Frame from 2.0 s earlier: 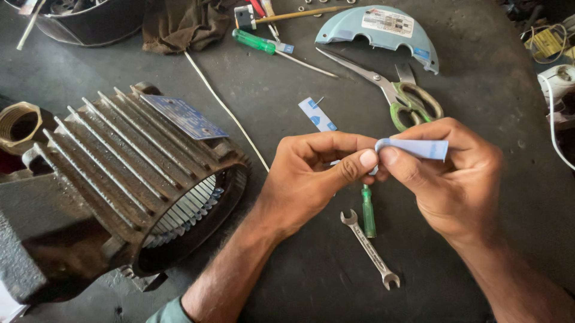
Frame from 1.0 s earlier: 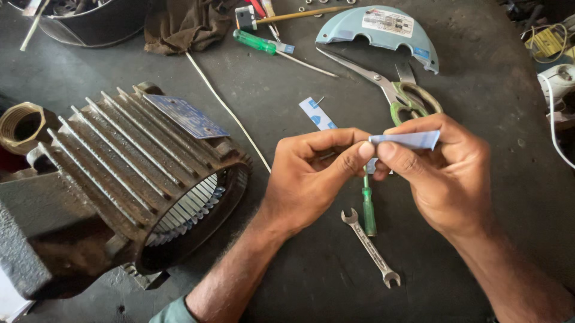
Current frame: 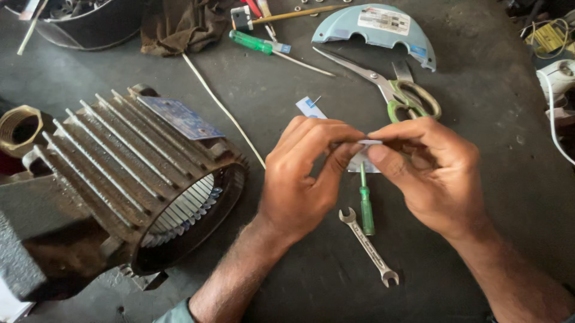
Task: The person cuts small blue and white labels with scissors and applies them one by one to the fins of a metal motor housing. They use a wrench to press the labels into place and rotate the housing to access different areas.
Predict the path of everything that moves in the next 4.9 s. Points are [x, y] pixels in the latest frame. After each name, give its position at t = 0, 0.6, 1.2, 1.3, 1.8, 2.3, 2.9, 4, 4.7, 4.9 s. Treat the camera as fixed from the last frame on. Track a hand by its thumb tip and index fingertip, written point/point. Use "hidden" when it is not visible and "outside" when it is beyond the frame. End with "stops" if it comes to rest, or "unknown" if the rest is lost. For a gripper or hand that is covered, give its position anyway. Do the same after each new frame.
blue and white paper strip: [368, 147] [360, 168] [292, 242] [289, 244] [286, 244] [284, 252] [293, 252] [294, 257] [309, 221] [307, 218]
steel open-ended wrench: [368, 247] [368, 247] [368, 247] [368, 244] [356, 252] [344, 274] [350, 281] [365, 282] [378, 266] [377, 267]
left hand: [357, 146]/[354, 134] [357, 154]/[362, 147] [298, 289]/[313, 257] [294, 288]/[308, 256] [299, 295]/[304, 261] [310, 321]/[300, 270] outside/[305, 278] [277, 270]/[305, 254] [308, 250]/[311, 235] [302, 255]/[317, 237]
right hand: [378, 155]/[378, 137] [381, 154]/[376, 144] [370, 268]/[379, 234] [377, 266]/[386, 243] [369, 272]/[362, 240] [338, 272]/[340, 256] [337, 274]/[338, 266] [350, 268]/[349, 250] [355, 261]/[368, 242] [356, 254]/[363, 240]

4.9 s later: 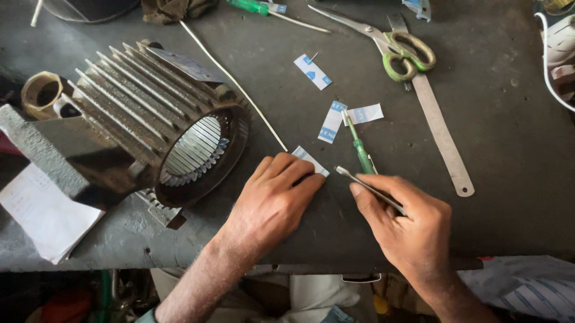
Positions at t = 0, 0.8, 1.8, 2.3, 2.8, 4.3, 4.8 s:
blue and white paper strip: [310, 161] [308, 162] [324, 179] [308, 222] [274, 244] [249, 132] [260, 133]
steel open-ended wrench: [374, 191] [362, 189] [398, 172] stops
finned metal motor housing: [139, 130] [139, 130] [139, 130] [139, 130] [139, 130] [187, 107] [191, 90]
left hand: [307, 195]/[320, 178] [308, 220]/[314, 186] [312, 181]/[331, 169] [290, 231]/[293, 218] [268, 260]/[263, 234] [223, 38]/outside [269, 17]/[251, 5]
right hand: [357, 188]/[363, 175] [343, 187]/[346, 173] [386, 162]/[389, 144] [311, 241]/[307, 209] [288, 258]/[281, 241] [252, 140]/[253, 128] [255, 131]/[257, 122]

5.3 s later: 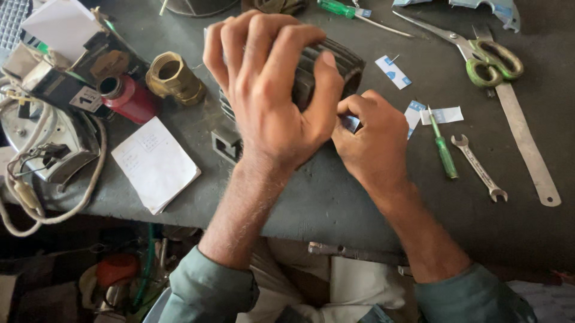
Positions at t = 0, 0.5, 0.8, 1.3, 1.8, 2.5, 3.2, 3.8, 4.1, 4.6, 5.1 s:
blue and white paper strip: [351, 123] [349, 121] [345, 123] [339, 126] hidden hidden hidden [332, 113] [329, 115] stops
left hand: [326, 55]/[319, 35] [317, 55]/[305, 34] [324, 54]/[312, 34] [325, 47]/[313, 32] [332, 48]/[318, 35] [327, 48]/[318, 35] [329, 49]/[323, 40] [335, 50]/[326, 49] [332, 50]/[324, 49] stops
right hand: [330, 116]/[339, 111] [336, 130]/[341, 110] [326, 133]/[335, 128] [331, 139]/[339, 116] [331, 137]/[337, 130] [327, 130]/[333, 119] [326, 123]/[329, 109] stops

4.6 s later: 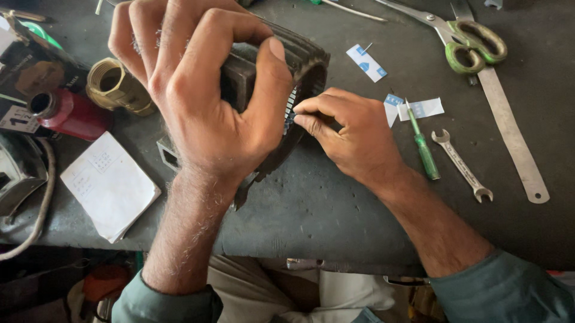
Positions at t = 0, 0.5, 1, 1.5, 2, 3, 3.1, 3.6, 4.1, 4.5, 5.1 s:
blue and white paper strip: [391, 109] [391, 109] [391, 109] [391, 109] [391, 109] [391, 109] [391, 109] [391, 109] [391, 109] [385, 116] [376, 122]
finned metal motor housing: [244, 103] [244, 107] [237, 108] [216, 119] [226, 120] [230, 119] [226, 121] [227, 118] [208, 123] stops
left hand: [270, 52]/[263, 44] [266, 56]/[261, 47] [233, 99]/[226, 84] [58, 74]/[95, 64] [182, 103]/[193, 101] [199, 100]/[206, 99] [196, 97]/[204, 97] [202, 95]/[211, 96] [87, 114]/[102, 101] [298, 303]/[300, 283] outside/[352, 308]
right hand: [295, 120]/[297, 110] [296, 122]/[297, 110] [291, 126]/[294, 116] [290, 129]/[287, 116] [293, 128]/[294, 119] [293, 129]/[292, 116] [294, 128]/[293, 115] [299, 129]/[298, 114] [373, 116]/[373, 99] [381, 135]/[405, 95] [374, 120]/[385, 99]

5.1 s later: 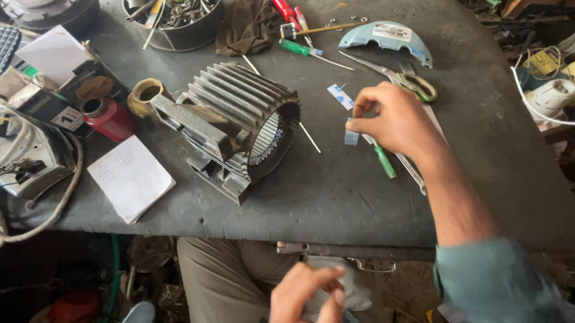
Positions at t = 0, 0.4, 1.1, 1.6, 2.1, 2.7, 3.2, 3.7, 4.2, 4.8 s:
blue and white paper strip: [352, 132] [347, 178] [368, 153] [372, 156] [370, 167] [367, 167] [365, 169] [352, 167] [346, 174] [344, 181]
left hand: [335, 290]/[337, 269] [322, 177]/[329, 174] [343, 166]/[345, 162] [344, 168]/[350, 163] [344, 167]/[350, 163] [342, 165]/[344, 164] [344, 168]/[345, 168] [345, 167]/[344, 159] [342, 169]/[341, 161] [342, 168]/[344, 165]
right hand: [351, 130]/[359, 115] [369, 195]/[371, 187] [367, 158]/[368, 147] [361, 164]/[364, 156] [360, 168]/[363, 164] [354, 169]/[358, 163] [353, 171]/[355, 164] [355, 167]/[359, 156] [356, 169]/[353, 163] [354, 172]/[352, 164]

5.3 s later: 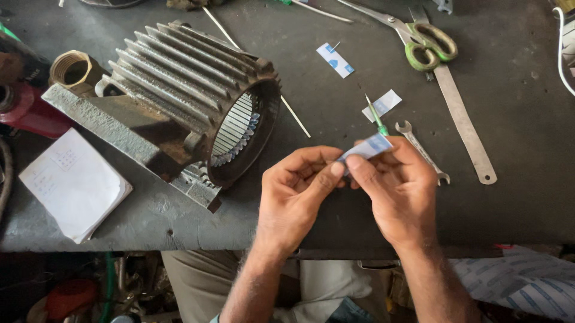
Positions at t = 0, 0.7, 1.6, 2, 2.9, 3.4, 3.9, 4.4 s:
blue and white paper strip: [365, 151] [370, 162] [359, 165] [340, 159] [341, 174] [320, 133] [319, 137] [322, 139]
steel open-ended wrench: [422, 153] [422, 153] [422, 153] [422, 153] [422, 153] [416, 151] [406, 150] [371, 165]
left hand: [337, 168]/[340, 153] [342, 172]/[348, 164] [337, 165]/[336, 160] [335, 166]/[335, 155] [337, 162]/[338, 154] [317, 165]/[336, 146] [327, 176]/[335, 153] [334, 190]/[333, 156]
right hand: [358, 162]/[366, 147] [361, 166]/[367, 159] [349, 169]/[357, 161] [353, 168]/[359, 159] [366, 163]/[360, 151] [410, 161]/[421, 142] [408, 147]/[398, 134] [352, 163]/[353, 149]

